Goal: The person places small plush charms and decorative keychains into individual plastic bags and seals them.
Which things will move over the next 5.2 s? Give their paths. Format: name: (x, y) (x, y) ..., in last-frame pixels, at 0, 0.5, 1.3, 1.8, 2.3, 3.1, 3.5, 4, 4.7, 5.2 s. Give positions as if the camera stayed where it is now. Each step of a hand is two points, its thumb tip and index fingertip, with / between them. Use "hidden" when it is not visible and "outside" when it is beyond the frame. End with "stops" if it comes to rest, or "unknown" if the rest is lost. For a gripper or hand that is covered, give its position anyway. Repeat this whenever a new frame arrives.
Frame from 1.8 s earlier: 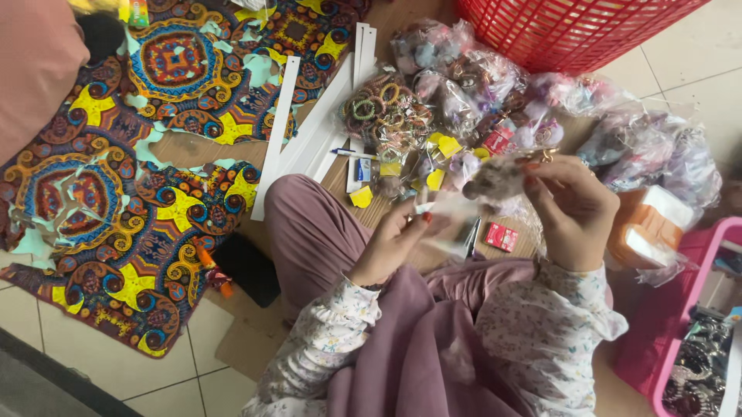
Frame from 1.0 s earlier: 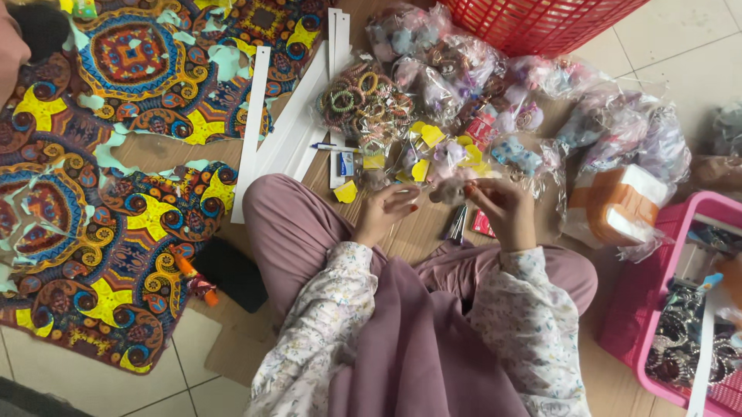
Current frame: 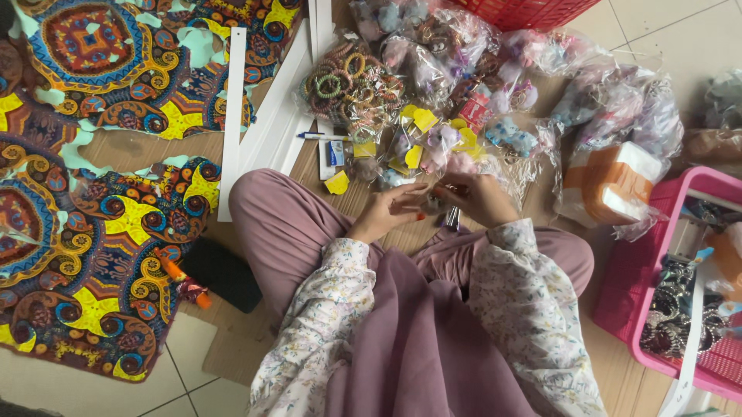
grey-brown fluffy pom-pom keychain: (438, 199) (434, 207) (426, 219) (425, 219) (416, 228) (419, 201) (410, 203) (410, 205) (412, 204) (411, 194)
small clear plastic bag: (431, 205) (429, 220) (426, 221) (429, 223) (420, 234) (425, 207) (420, 210) (425, 213) (426, 216) (428, 199)
left hand: (425, 217)/(427, 184) (432, 228)/(439, 198) (430, 237)/(428, 225) (428, 234)/(429, 222) (426, 239)/(426, 234) (421, 208)/(424, 199) (422, 213)/(421, 201) (423, 211)/(420, 196) (429, 210)/(427, 208) (424, 194)/(422, 193)
right hand: (437, 193)/(436, 185) (437, 223)/(432, 212) (444, 212)/(443, 206) (450, 201)/(449, 202) (439, 207)/(438, 223) (457, 201)/(440, 195) (452, 207)/(428, 196) (455, 196)/(440, 212) (457, 205)/(444, 221) (451, 200)/(455, 182)

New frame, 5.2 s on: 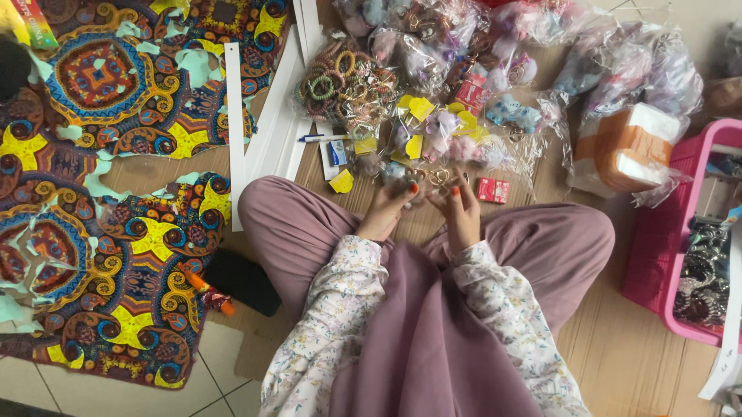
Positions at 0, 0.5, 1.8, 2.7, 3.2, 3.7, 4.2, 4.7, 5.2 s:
grey-brown fluffy pom-pom keychain: (412, 185) (419, 188) (425, 212) (431, 203) (424, 203) (429, 212) stops
small clear plastic bag: (429, 188) (429, 191) (430, 206) (438, 200) (433, 201) (438, 213) (438, 217) (441, 214) (436, 218)
left hand: (424, 183)/(422, 183) (430, 191)/(422, 193) (415, 188)/(423, 182) (444, 210)/(434, 207) (445, 216)/(437, 199) (444, 224)/(443, 202) (446, 230)/(444, 213) (449, 221)/(445, 206) (441, 212)/(428, 203)
right hand: (453, 187)/(456, 168) (481, 195)/(453, 179) (446, 195)/(444, 187) (465, 186)/(459, 175) (458, 190)/(467, 164) (484, 185)/(455, 204) (491, 184)/(462, 204) (486, 190)/(489, 162) (452, 198)/(448, 194)

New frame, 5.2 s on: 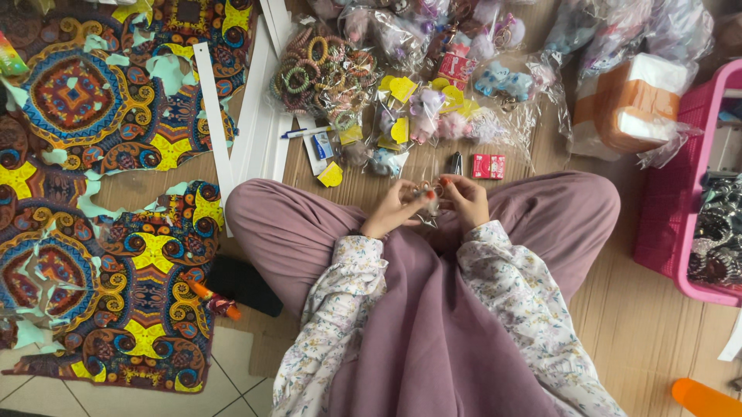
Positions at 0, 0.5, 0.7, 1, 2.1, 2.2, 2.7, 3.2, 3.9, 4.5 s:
yellow paper header tag: (330, 175) (330, 175) (330, 175) (330, 175) (330, 175) (330, 175) (330, 175) (330, 175) (375, 178) (418, 180)
left hand: (431, 198)/(419, 188) (404, 179)/(413, 178) (410, 184)/(418, 169) (411, 183)/(417, 178) (438, 205)/(433, 205) (435, 206)/(431, 206) (437, 221)/(433, 212) (416, 190)/(411, 171) (341, 173)/(340, 150) (415, 192)/(408, 175)
right hand: (443, 181)/(439, 176) (444, 184)/(436, 182) (442, 186)/(439, 174) (444, 188)/(442, 185) (451, 180)/(452, 171) (450, 182)/(450, 172) (452, 181)/(453, 171) (458, 176)/(459, 168) (450, 180)/(451, 172) (440, 187)/(440, 179)

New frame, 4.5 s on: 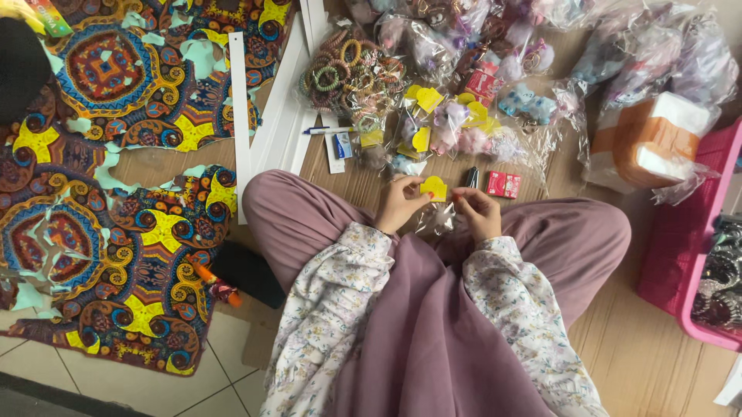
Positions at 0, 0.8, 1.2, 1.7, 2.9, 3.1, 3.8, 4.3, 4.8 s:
grey-brown fluffy pom-pom keychain: (439, 219) (441, 221) (437, 218) (437, 216) (434, 211) (426, 203) (414, 193) (420, 197) (431, 205)
small clear plastic bag: (439, 214) (442, 218) (437, 214) (437, 213) (433, 208) (426, 198) (414, 190) (421, 193) (431, 200)
yellow paper header tag: (434, 188) (444, 189) (437, 185) (440, 186) (435, 183) (429, 177) (410, 168) (418, 171) (432, 177)
small black and silver stapler: (472, 178) (472, 178) (472, 178) (472, 178) (472, 178) (472, 178) (467, 188) (464, 186) (512, 178)
left hand: (429, 199)/(424, 181) (436, 199)/(432, 180) (432, 192)/(429, 179) (435, 194)/(436, 173) (427, 185)/(423, 179) (421, 179)/(416, 172) (403, 175)/(396, 168) (411, 176)/(404, 168) (425, 179)/(420, 172)
right hand: (453, 197)/(454, 189) (456, 194)/(460, 188) (450, 194)/(453, 181) (455, 193)/(456, 187) (468, 179)/(459, 176) (459, 188)/(484, 180) (458, 191)/(464, 189) (455, 191)/(475, 185) (493, 174)/(493, 169)

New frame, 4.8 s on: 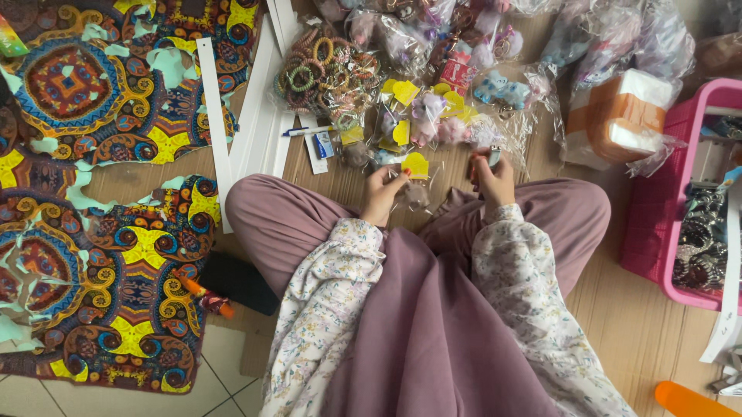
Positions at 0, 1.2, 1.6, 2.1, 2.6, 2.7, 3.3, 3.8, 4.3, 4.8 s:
grey-brown fluffy pom-pom keychain: (416, 193) (423, 204) (422, 202) hidden hidden hidden (406, 162) (353, 146) stops
small clear plastic bag: (416, 189) (423, 199) (422, 198) (425, 193) (416, 178) (414, 174) (404, 157) (351, 140) stops
yellow paper header tag: (415, 166) (425, 175) (423, 172) (432, 179) (413, 163) (408, 159) (387, 141) (343, 118) stops
small black and silver stapler: (493, 159) (459, 172) (464, 172) (464, 167) (448, 174) (448, 174) (457, 176) (461, 162) (454, 165) (461, 163)
left hand: (408, 168)/(402, 162) (417, 178)/(413, 170) (416, 174)/(409, 167) (424, 185)/(427, 179) (429, 192)/(431, 184) (431, 194)/(432, 186) (389, 156)/(373, 145) (386, 169)/(371, 151) (425, 209)/(431, 196) (414, 183)/(415, 180)
right hand: (475, 157)/(474, 153) (428, 178)/(435, 176) (440, 171)/(443, 172) (490, 150)/(460, 151) (469, 152)/(454, 167) (470, 152)/(455, 168) (474, 159)/(469, 164) (453, 164)/(457, 156) (446, 164)/(457, 157) (451, 159)/(465, 154)

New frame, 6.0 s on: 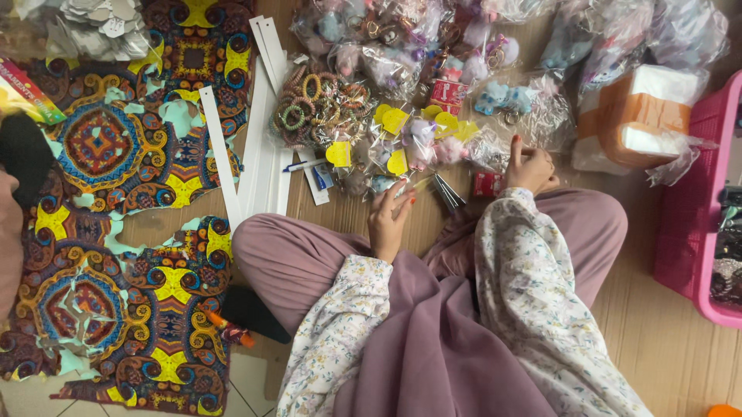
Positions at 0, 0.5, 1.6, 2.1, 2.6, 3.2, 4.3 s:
large crinkled clear plastic bag: (524, 111) (524, 111) (514, 130) (526, 123) (531, 104) (473, 11) (455, 41)
bunch of blue and pink plush keychains: (504, 100) (504, 100) (502, 132) (510, 131) (507, 134) (504, 138) (488, 144)
left hand: (409, 201)/(405, 182) (415, 204)/(412, 189) (490, 131)/(490, 124) (517, 112)/(518, 108) (532, 91)/(537, 83) (486, 33)/(484, 21) (370, 186)/(377, 175)
right hand: (514, 137)/(521, 153) (484, 144)/(536, 106) (481, 142)/(500, 119) (483, 138)/(495, 116) (486, 145)/(485, 113) (480, 158)/(478, 146) outside/(482, 25)

